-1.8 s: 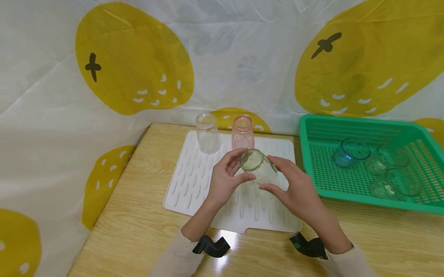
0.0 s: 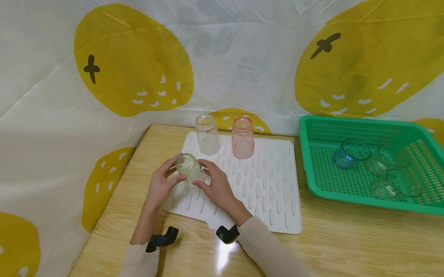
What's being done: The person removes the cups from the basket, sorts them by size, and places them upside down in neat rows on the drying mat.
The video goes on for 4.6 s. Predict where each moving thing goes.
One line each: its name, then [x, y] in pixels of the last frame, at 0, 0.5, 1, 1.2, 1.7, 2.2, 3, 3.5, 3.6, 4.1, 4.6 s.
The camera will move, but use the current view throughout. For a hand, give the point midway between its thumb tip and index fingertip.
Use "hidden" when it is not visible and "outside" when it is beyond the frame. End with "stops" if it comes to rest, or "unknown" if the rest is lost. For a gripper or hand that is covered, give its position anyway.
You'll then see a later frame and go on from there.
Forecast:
green drinking glass: [190, 168] [185, 172] stops
left hand: [188, 166] [183, 170] [182, 171] [181, 170] [181, 170] [181, 171] [186, 159] [238, 161] [246, 162] [271, 161] [281, 151]
right hand: [199, 173] [193, 175] [191, 176] [191, 175] [193, 175] [194, 176] [225, 173] [282, 160] [293, 158] [333, 152] [351, 157]

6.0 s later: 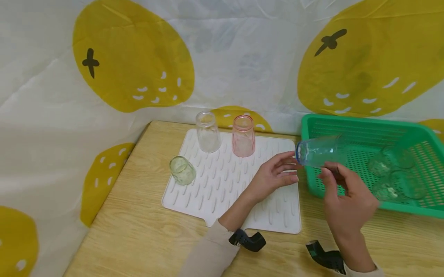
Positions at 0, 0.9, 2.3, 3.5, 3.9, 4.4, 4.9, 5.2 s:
blue drinking glass: [319, 152] [265, 170] [227, 169] [214, 172] stops
left hand: [302, 166] [269, 171] [231, 168] [216, 170] stops
right hand: [332, 165] [288, 176] [239, 173] [224, 174] stops

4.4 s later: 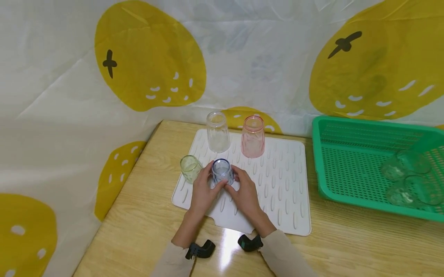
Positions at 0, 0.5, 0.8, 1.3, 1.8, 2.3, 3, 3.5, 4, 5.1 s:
green drinking glass: [412, 192] [412, 192] [412, 192] [412, 192] [412, 192] [412, 192] [407, 193] [406, 193] [412, 180] [381, 166]
left hand: [224, 172] [224, 171] [224, 172] [224, 166] [285, 179] [320, 176] [363, 176] [384, 177] [383, 175] [374, 160]
right hand: [232, 176] [232, 176] [233, 176] [254, 173] [318, 173] [372, 170] [415, 177] [415, 182] [432, 170] [419, 162]

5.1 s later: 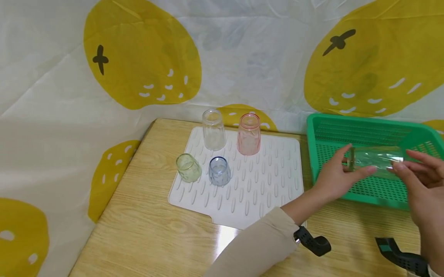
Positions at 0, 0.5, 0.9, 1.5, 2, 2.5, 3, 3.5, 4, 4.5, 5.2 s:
green drinking glass: [375, 161] [376, 160] [361, 162] [323, 168] [286, 176] [272, 178] [264, 166] [256, 170] [254, 175] stops
left hand: [367, 155] [365, 153] [350, 156] [314, 162] [285, 172] [275, 173] [267, 160] [261, 167] [258, 172] [257, 176] [256, 176]
right hand: [410, 156] [408, 159] [390, 161] [340, 173] [300, 182] [281, 180] [274, 171] [266, 173] [263, 177] [264, 181] [263, 181]

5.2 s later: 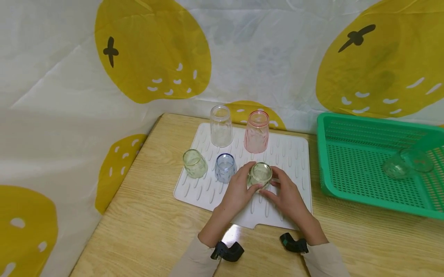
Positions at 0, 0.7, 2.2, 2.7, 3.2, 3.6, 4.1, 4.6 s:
green drinking glass: [407, 164] [407, 164] [404, 164] [404, 163] [404, 164] [408, 161] [405, 151] [385, 154]
left hand: [264, 174] [294, 179] [344, 185] [344, 187] unknown
right hand: [270, 180] [326, 183] [423, 159] [414, 160] [413, 164] [424, 159] [420, 153] [397, 157]

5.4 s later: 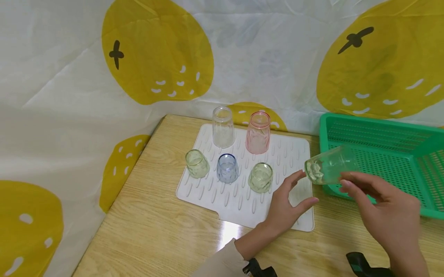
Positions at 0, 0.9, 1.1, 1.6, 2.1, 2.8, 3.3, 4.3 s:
green drinking glass: [331, 166] [309, 185] [310, 185] [303, 185] [303, 189] [298, 188] stops
left hand: [317, 186] [305, 189] [303, 189] [304, 186] [308, 191] [297, 190] stops
right hand: [350, 180] [332, 202] [337, 195] [317, 193] [316, 193] [308, 196] stops

